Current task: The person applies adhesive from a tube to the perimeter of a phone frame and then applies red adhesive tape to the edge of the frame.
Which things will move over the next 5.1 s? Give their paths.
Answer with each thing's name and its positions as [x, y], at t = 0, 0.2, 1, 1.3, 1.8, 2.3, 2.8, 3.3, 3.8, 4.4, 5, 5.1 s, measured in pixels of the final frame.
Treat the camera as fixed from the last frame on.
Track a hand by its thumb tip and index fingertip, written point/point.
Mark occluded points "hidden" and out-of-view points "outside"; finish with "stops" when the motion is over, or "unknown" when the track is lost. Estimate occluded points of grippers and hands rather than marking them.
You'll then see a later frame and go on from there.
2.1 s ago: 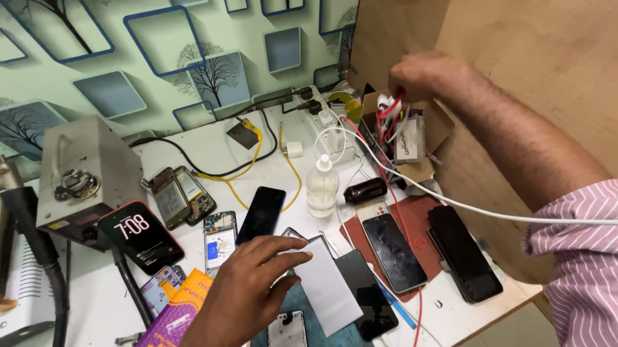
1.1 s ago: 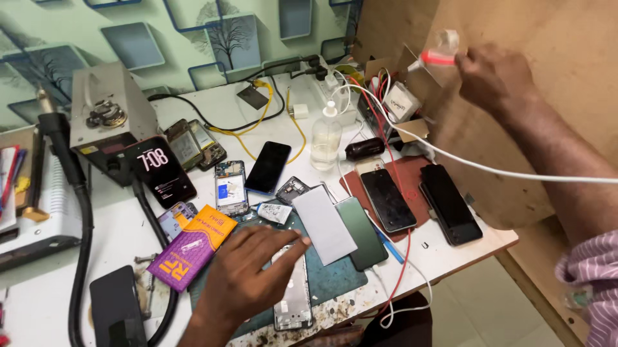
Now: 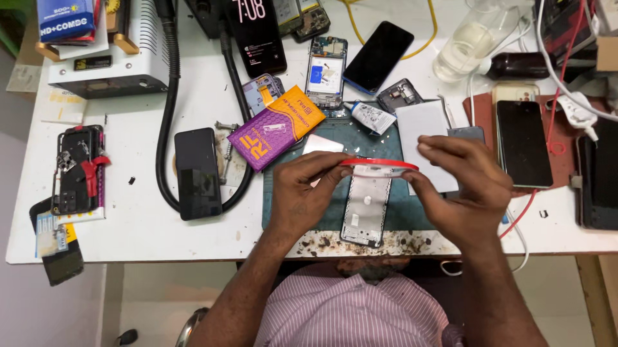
red adhesive tape roll: [380, 167] [367, 168] [359, 167] [369, 175] [380, 190] [383, 192] [361, 169] [340, 156] [337, 159] [327, 225] [346, 263] [344, 262]
left hand: [345, 170]/[349, 155] [334, 178]/[340, 165] [333, 158]/[328, 132] [348, 184]/[333, 148] [364, 202]/[355, 170] [370, 211]/[362, 188] [346, 192]/[356, 172] [348, 177]/[352, 161] [346, 180]/[351, 162] [340, 231]/[340, 210] [358, 260]/[351, 250] [358, 257]/[349, 250]
right hand: [406, 172]/[421, 147] [394, 174]/[400, 167] [383, 200]/[391, 180] [395, 193]/[411, 160] [408, 187]/[411, 182] [413, 183]/[416, 185] [394, 192]/[416, 156] [382, 183]/[377, 182] [379, 179]/[372, 187] [404, 167]/[400, 172] [363, 164]/[366, 157] [360, 165]/[364, 158]

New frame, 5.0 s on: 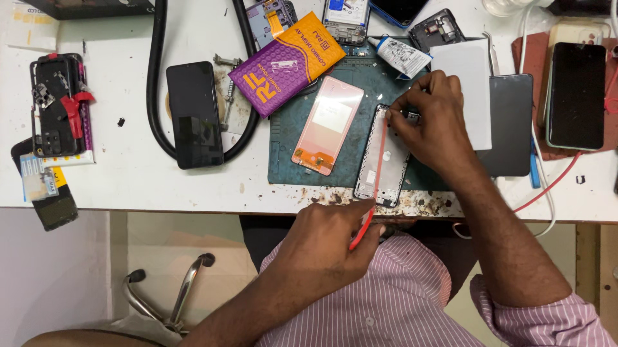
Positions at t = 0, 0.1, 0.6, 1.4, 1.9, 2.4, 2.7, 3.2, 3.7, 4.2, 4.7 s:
left hand: [378, 229]/[370, 216] [377, 226]/[367, 216] [378, 228]/[366, 218] [381, 233]/[367, 214] [385, 239]/[364, 209] [380, 236]/[366, 209] [378, 235]/[363, 211] [375, 233]/[357, 212] [372, 232]/[356, 213] [371, 233]/[357, 211] [364, 226]/[356, 210]
right hand: [393, 117]/[400, 108] [390, 117]/[396, 110] [386, 120]/[394, 111] [380, 142]/[398, 100] [382, 149]/[399, 104] [379, 149]/[397, 106] [377, 151]/[395, 109] [374, 168]/[390, 124] [389, 169]/[408, 141] [576, 163]/[575, 158] outside

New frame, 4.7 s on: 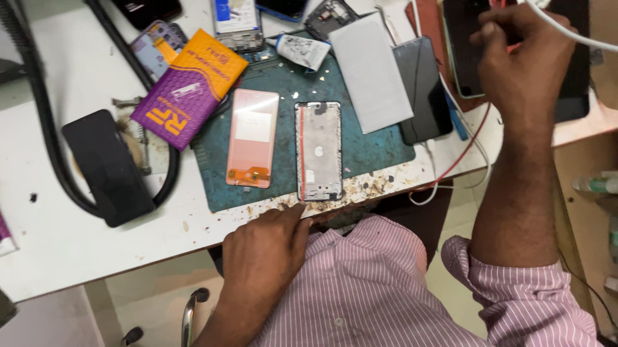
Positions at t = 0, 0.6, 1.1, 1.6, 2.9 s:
worn paint-stained metal stool: hidden hidden hidden [344, 269] [295, 286]
left hand: [308, 222]/[299, 210] [307, 226]/[298, 217] [293, 231]/[297, 215] [289, 226]/[292, 216] [271, 185]/[273, 179]
right hand: [489, 30]/[480, 24] [431, 117]/[438, 109] [332, 156]/[321, 144] [425, 163]/[425, 152] [317, 289]/[325, 274]

